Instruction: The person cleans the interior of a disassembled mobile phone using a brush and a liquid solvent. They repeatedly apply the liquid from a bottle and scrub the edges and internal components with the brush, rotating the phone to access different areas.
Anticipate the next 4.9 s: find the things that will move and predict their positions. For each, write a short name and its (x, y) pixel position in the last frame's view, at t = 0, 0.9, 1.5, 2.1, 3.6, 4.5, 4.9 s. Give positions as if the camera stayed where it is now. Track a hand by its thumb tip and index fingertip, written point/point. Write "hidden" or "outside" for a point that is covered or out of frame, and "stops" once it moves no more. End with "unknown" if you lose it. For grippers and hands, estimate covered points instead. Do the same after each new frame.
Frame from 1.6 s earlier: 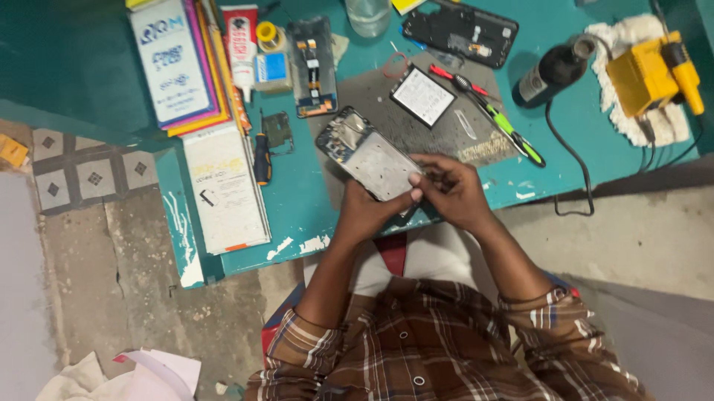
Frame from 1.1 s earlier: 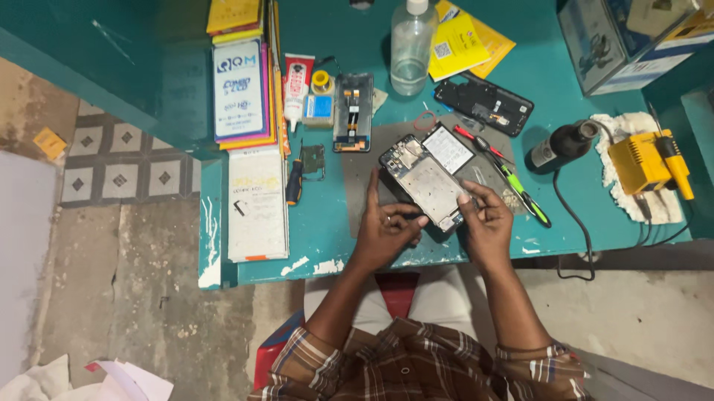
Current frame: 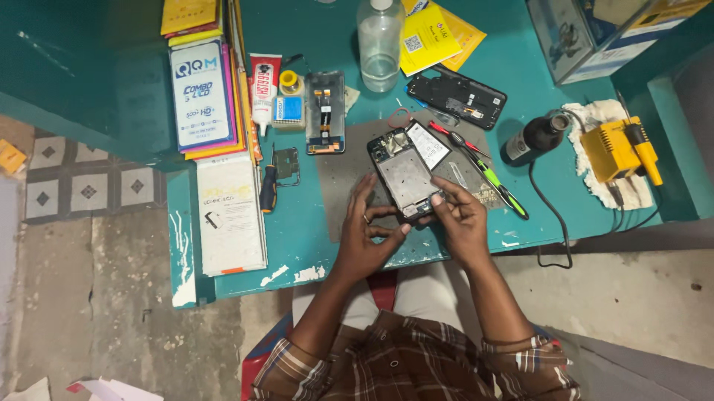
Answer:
left hand: (407, 230)/(375, 177) (403, 229)/(346, 171) (390, 251)/(342, 173) (357, 272)/(342, 175) (175, 230)/(268, 141) (419, 252)/(385, 181) (418, 251)/(386, 182)

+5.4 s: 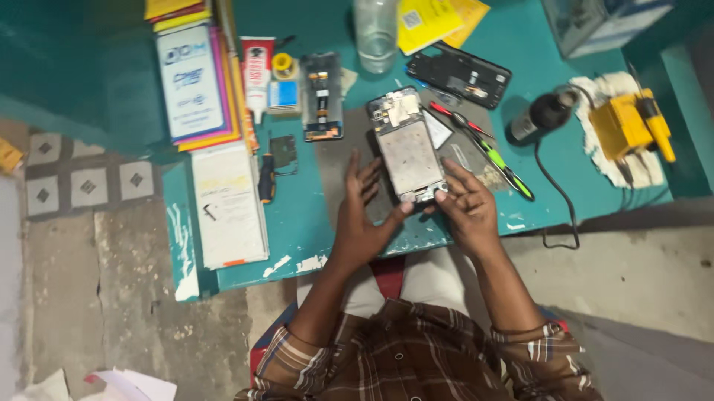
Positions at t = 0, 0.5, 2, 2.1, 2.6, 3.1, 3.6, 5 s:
disassembled phone chassis: (407, 148) (394, 186) (413, 162) (412, 162) (413, 165) (408, 164) (406, 164) (406, 169)
left hand: (409, 206)/(354, 150) (388, 167)/(376, 143) (430, 227)/(391, 162) (428, 230)/(387, 162) (441, 229)/(396, 162) (440, 231)/(393, 165) (436, 230)/(392, 163) (441, 235)/(390, 172)
right hand: (437, 194)/(443, 161) (442, 244)/(447, 206) (454, 233)/(464, 193) (455, 233)/(464, 192) (449, 239)/(466, 197) (448, 239)/(464, 198) (445, 242)/(462, 199) (456, 231)/(464, 199)

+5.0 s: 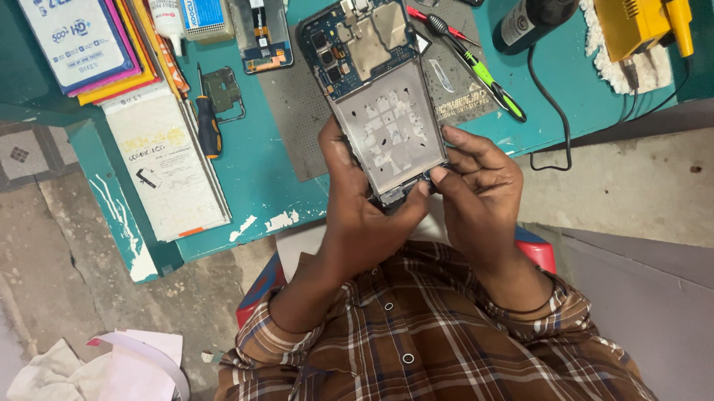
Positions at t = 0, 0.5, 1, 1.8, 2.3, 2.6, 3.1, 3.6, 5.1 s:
disassembled phone chassis: (375, 102) (373, 103) (370, 104) (376, 111) (398, 149) (392, 158) (396, 164) (388, 158) (398, 162)
dark brown solvent bottle: (534, 17) (534, 17) (534, 17) (534, 17) (534, 17) (534, 17) (534, 17) (542, 17) (531, 72)
left hand: (423, 181)/(354, 109) (420, 180)/(354, 107) (414, 182)/(351, 107) (396, 201)/(344, 100) (419, 209)/(369, 158) (415, 194)/(409, 183) (409, 199)/(408, 189) (387, 191)/(397, 180) (407, 195)/(413, 181)
right hand: (439, 171)/(447, 131) (435, 178)/(446, 139) (432, 180)/(441, 138) (438, 178)/(438, 145) (448, 178)/(453, 157) (442, 186)/(445, 162) (449, 188)/(456, 150) (498, 29)/outside (468, 133)/(457, 136)

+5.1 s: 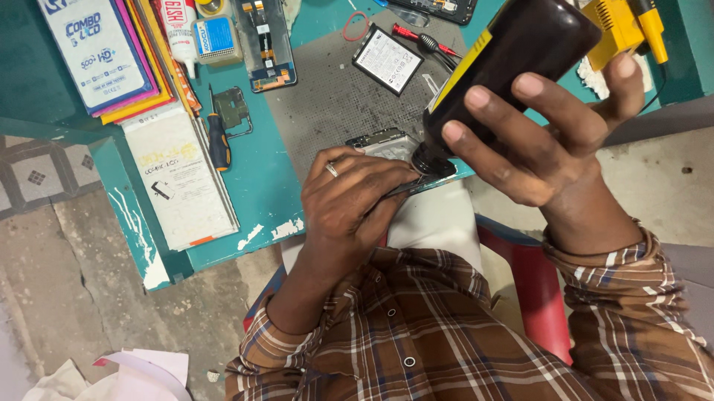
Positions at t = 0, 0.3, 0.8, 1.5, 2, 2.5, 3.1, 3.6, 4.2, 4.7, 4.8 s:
disassembled phone chassis: (396, 158) (396, 158) (395, 158) (390, 160) (374, 155) (371, 153) (378, 150) (380, 146) (370, 140) (377, 154) (370, 147)
dark brown solvent bottle: (511, 70) (513, 74) (513, 76) (535, 51) (521, 20) (508, 24) stops
green and black toothbrush: (436, 50) (436, 50) (436, 50) (436, 50) (436, 50) (456, 64) (483, 103) (431, 191) (443, 184) (457, 175) (483, 161)
left hand: (406, 189)/(410, 175) (410, 188)/(413, 176) (409, 188)/(412, 176) (390, 188)/(396, 172) (372, 173)/(373, 159) (372, 170)/(372, 154) (391, 169)/(381, 152) (396, 170)/(381, 161) (390, 153)/(374, 144) (388, 163)/(372, 160) (385, 162)/(370, 159)
right hand: (460, 131)/(450, 133) (458, 135)/(448, 136) (459, 137)/(448, 136) (520, 70)/(559, 24) (490, 35)/(537, 2) (452, 76)/(449, 54) (488, 96)/(486, 71) (427, 180)/(404, 139) (420, 169)/(388, 120) (415, 175)/(386, 144) (451, 143)/(429, 110)

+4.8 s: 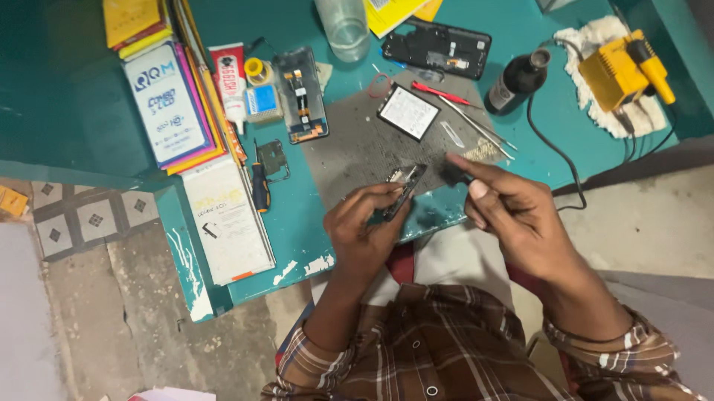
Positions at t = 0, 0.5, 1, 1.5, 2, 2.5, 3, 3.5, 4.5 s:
disassembled phone chassis: (397, 190) (407, 191) (403, 183) (408, 188) (408, 187) (403, 184) (401, 177) (405, 192) (410, 187)
green and black toothbrush: (499, 204) (468, 231) (464, 214) (465, 224) (464, 227) (468, 223) (472, 218) (477, 214) (462, 227)
left hand: (411, 204)/(397, 201) (418, 210)/(404, 204) (417, 199)/(402, 197) (420, 203)/(407, 202) (420, 204)/(404, 199) (408, 200)/(394, 196) (416, 187)/(401, 184) (419, 212)/(407, 207) (421, 209)/(407, 204)
right hand: (471, 186)/(449, 157) (436, 218)/(419, 183) (441, 208)/(423, 166) (440, 214)/(423, 178) (440, 217)/(416, 174) (431, 222)/(405, 175) (431, 210)/(407, 161) (451, 209)/(447, 175) (443, 214)/(430, 185)

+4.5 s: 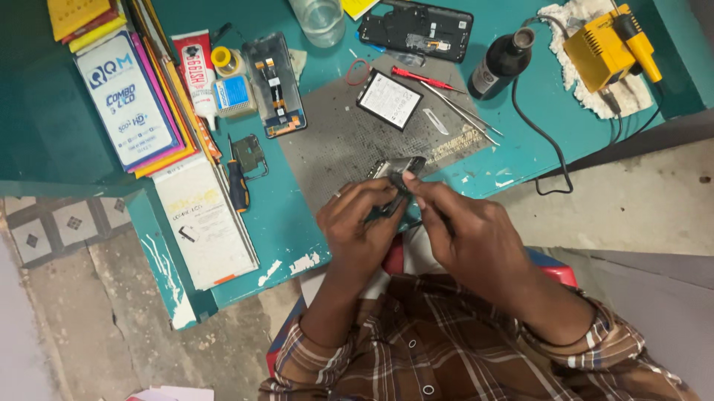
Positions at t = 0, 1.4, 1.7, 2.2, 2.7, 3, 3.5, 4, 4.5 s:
disassembled phone chassis: (393, 182) (393, 185) (399, 185) (400, 181) (392, 182) (392, 182) (398, 181) (398, 180) (385, 160)
green and black toothbrush: (448, 221) (463, 216) (458, 221) (445, 219) (456, 215) (454, 217) (487, 218) (476, 209) (485, 213)
left hand: (405, 203)/(390, 200) (409, 201)/(395, 189) (411, 203)/(397, 195) (410, 203)/(397, 193) (404, 195)/(387, 193) (404, 196)/(388, 196) (410, 198)/(397, 196) (420, 234)/(416, 231) (389, 239)/(310, 164)
right hand: (428, 208)/(413, 179) (433, 198)/(439, 162) (429, 206)/(425, 177) (430, 207)/(416, 170) (433, 194)/(421, 167) (428, 198)/(416, 171) (442, 206)/(423, 172) (453, 197)/(451, 155) (440, 207)/(454, 147)

